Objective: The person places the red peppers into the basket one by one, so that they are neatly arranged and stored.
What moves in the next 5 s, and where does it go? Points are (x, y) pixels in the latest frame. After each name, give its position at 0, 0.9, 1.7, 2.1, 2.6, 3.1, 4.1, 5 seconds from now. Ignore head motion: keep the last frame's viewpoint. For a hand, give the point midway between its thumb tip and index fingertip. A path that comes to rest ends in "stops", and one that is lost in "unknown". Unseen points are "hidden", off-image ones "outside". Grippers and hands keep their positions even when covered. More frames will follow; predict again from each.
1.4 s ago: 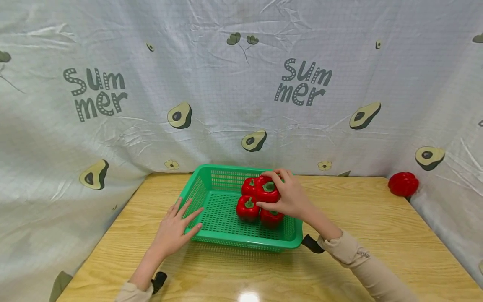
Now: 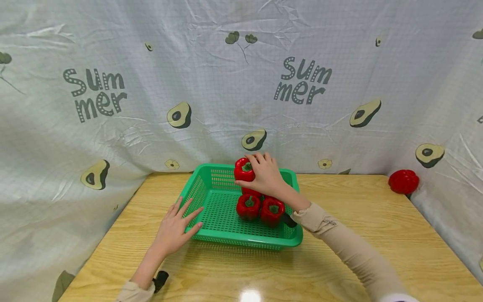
red bell pepper: (244, 170) (231, 171) (232, 178) (231, 182) (230, 187) stops
right hand: (237, 169) (225, 171) (219, 176) (219, 180) (219, 187) (223, 187) (237, 178) (281, 185)

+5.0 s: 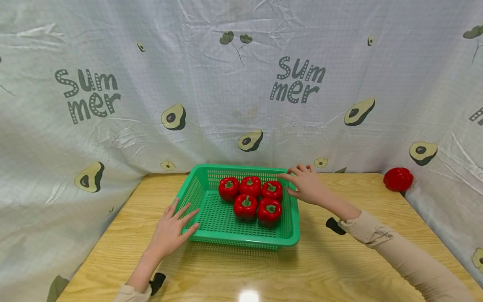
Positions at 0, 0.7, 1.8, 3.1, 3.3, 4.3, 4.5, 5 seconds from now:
red bell pepper: (398, 180) (398, 180) (398, 180) (397, 183) (397, 184) (391, 187) (389, 188) (377, 188)
right hand: (278, 183) (324, 186) (384, 178) (387, 184) (388, 185) (383, 188) (380, 188) (367, 187)

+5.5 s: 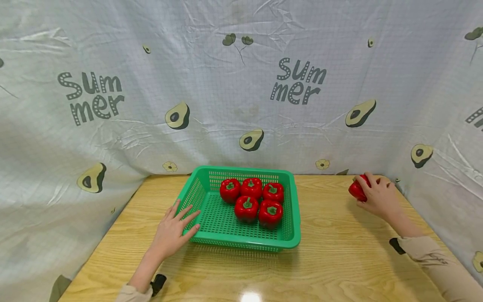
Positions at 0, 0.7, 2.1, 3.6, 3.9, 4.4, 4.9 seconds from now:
red bell pepper: (361, 188) (334, 185) (285, 186) (223, 188) (219, 193) (221, 198) (223, 206)
right hand: (355, 188) (332, 185) (280, 185) (213, 190) (210, 195) (210, 201) (212, 212)

